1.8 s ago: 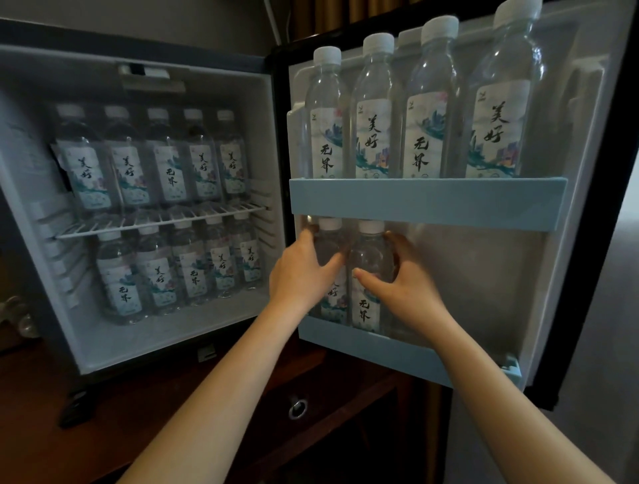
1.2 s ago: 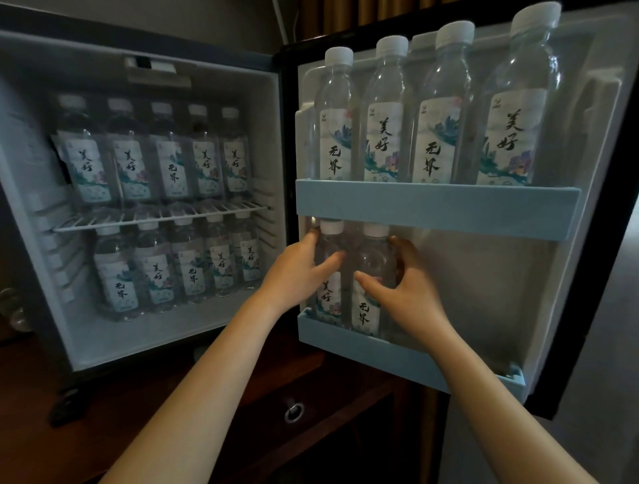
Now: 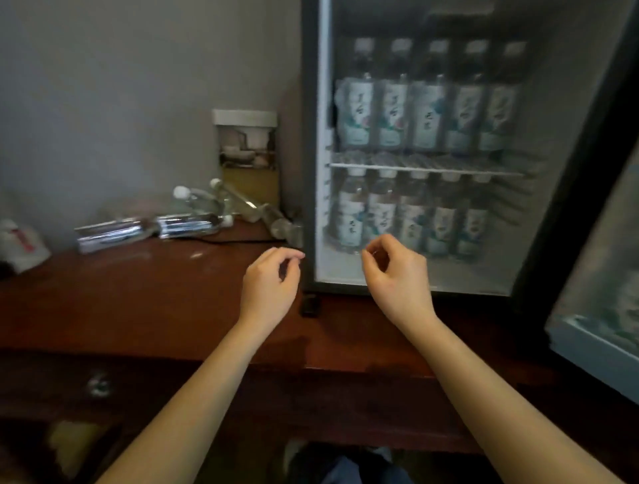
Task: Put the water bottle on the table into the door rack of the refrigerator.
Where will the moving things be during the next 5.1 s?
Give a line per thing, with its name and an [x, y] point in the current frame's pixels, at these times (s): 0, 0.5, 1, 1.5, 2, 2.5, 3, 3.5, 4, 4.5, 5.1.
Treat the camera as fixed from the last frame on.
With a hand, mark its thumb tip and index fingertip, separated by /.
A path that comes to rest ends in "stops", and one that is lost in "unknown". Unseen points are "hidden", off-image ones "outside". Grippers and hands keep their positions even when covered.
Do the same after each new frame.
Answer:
clear water bottle with white cap: [192, 226] [192, 226] [199, 223] [203, 236] [199, 242] [230, 269] [416, 273] outside outside outside outside
left hand: [292, 259]/[303, 256] [188, 266]/[182, 251] [184, 237]/[173, 215] [189, 255]/[175, 234] [202, 274]/[189, 264] [242, 306]/[235, 294] [426, 324]/[414, 263] outside outside outside outside
right hand: [362, 250]/[364, 258] [223, 250]/[225, 246] [221, 237]/[230, 234] [214, 252]/[223, 247] [206, 259]/[218, 234] [225, 274]/[228, 256] [405, 284]/[433, 246] outside outside outside outside

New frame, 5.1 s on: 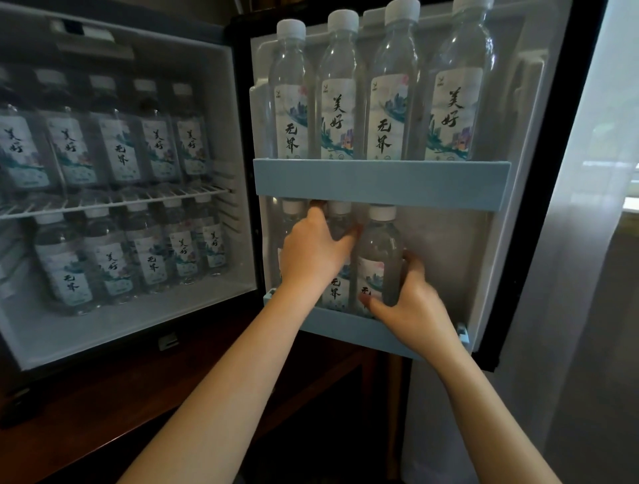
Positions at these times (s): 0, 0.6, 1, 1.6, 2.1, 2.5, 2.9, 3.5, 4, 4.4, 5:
clear water bottle with white cap: [377, 267] [377, 267] [377, 252] stops
clear water bottle with white cap: outside outside outside outside outside outside outside outside outside [232, 241] [429, 248]
left hand: [358, 220]/[328, 215] [354, 237]/[333, 222] [313, 257]/[307, 226] outside outside outside outside outside [27, 353]/[8, 296] [266, 297]/[248, 230] [443, 302]/[427, 261]
right hand: [361, 295]/[397, 249] [361, 299]/[391, 248] [365, 254]/[392, 244] [19, 318]/[23, 315] outside outside outside outside outside [186, 217]/[221, 165] [407, 244]/[440, 176]

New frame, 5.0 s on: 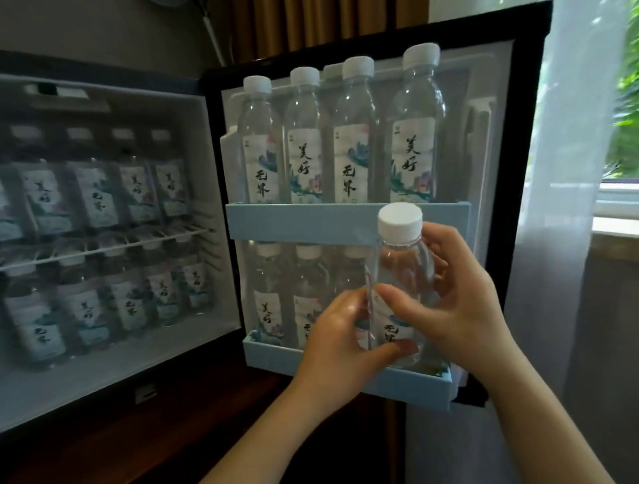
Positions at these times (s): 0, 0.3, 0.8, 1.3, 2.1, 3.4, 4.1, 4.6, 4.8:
clear water bottle with white cap: [399, 289] [407, 298] [397, 317] [401, 319] [404, 309] [404, 322] hidden hidden hidden
left hand: [419, 344]/[400, 302] [426, 339]/[404, 310] [398, 330]/[373, 279] [380, 318]/[381, 270] [373, 275]/[340, 265] [164, 339]/[166, 337] outside outside outside
right hand: [373, 292]/[399, 224] [382, 304]/[407, 243] [375, 322]/[395, 272] [380, 310]/[403, 268] [382, 335]/[427, 269] [205, 344]/[216, 347] outside outside outside

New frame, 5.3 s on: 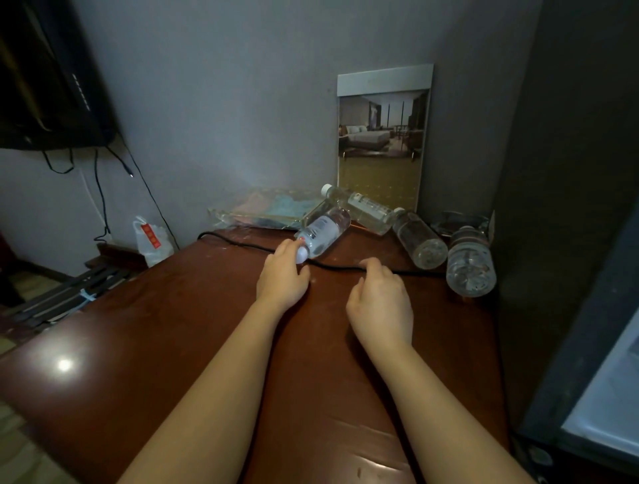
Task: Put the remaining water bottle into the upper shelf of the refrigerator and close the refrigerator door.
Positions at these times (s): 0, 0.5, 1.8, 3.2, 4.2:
clear water bottle with white cap: [323, 234] [332, 228] [356, 258] [515, 369] hidden
left hand: [305, 263]/[301, 239] [345, 268]/[340, 245] [323, 243]/[334, 243] [589, 466]/[522, 302] unknown
right hand: [363, 279]/[361, 260] [361, 277]/[360, 260] [327, 278]/[359, 244] [446, 455]/[508, 321] unknown

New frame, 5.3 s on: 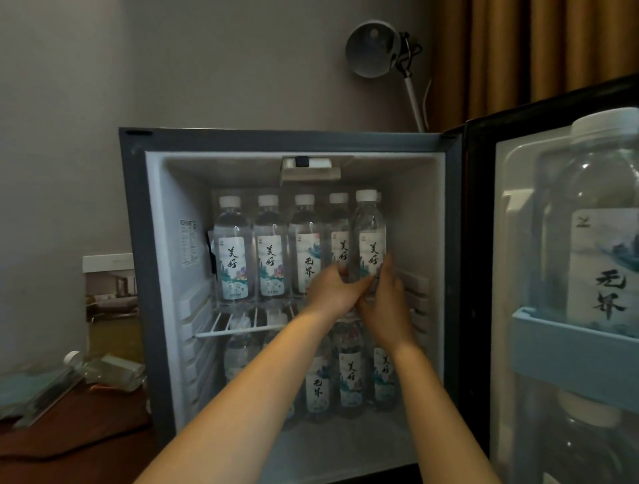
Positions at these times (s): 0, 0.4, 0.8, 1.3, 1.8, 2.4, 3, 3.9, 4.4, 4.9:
clear water bottle with white cap: [180, 402] [180, 402] [180, 402] [180, 402] [174, 392] [179, 397] [109, 452] [63, 469] outside [186, 477]
left hand: [374, 274]/[362, 274] [347, 292]/[345, 286] [219, 379]/[233, 376] [50, 444]/[64, 439] [62, 447]/[73, 439] [79, 453]/[92, 444] [92, 447]/[107, 441] [80, 474]/[82, 423] outside outside/[215, 421]
right hand: [354, 291]/[381, 250] [354, 299]/[392, 259] [256, 397]/[276, 345] [68, 481]/[64, 465] [144, 420]/[179, 381] [164, 420]/[180, 406] [119, 447]/[122, 428] outside/[79, 462] outside outside/[193, 452]

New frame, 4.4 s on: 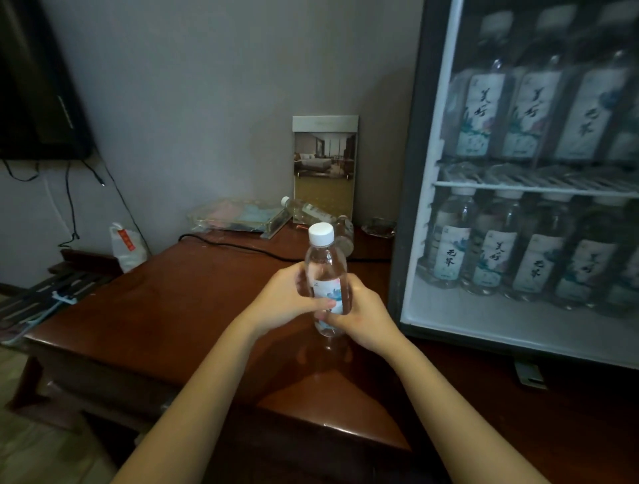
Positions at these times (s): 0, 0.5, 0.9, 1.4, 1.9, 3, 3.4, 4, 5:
clear water bottle with white cap: [327, 281] [500, 277] outside outside outside outside outside outside hidden
left hand: [334, 307]/[331, 276] [502, 302]/[488, 252] outside outside/[637, 77] [622, 119]/[592, 115] outside/[590, 98] outside/[581, 118] [378, 249]/[385, 244] [298, 252]/[299, 241]
right hand: [313, 314]/[325, 279] [465, 316]/[482, 267] [610, 181]/outside [615, 129]/outside [606, 138]/[630, 107] outside outside [453, 247]/[443, 252] [330, 238]/[359, 233]

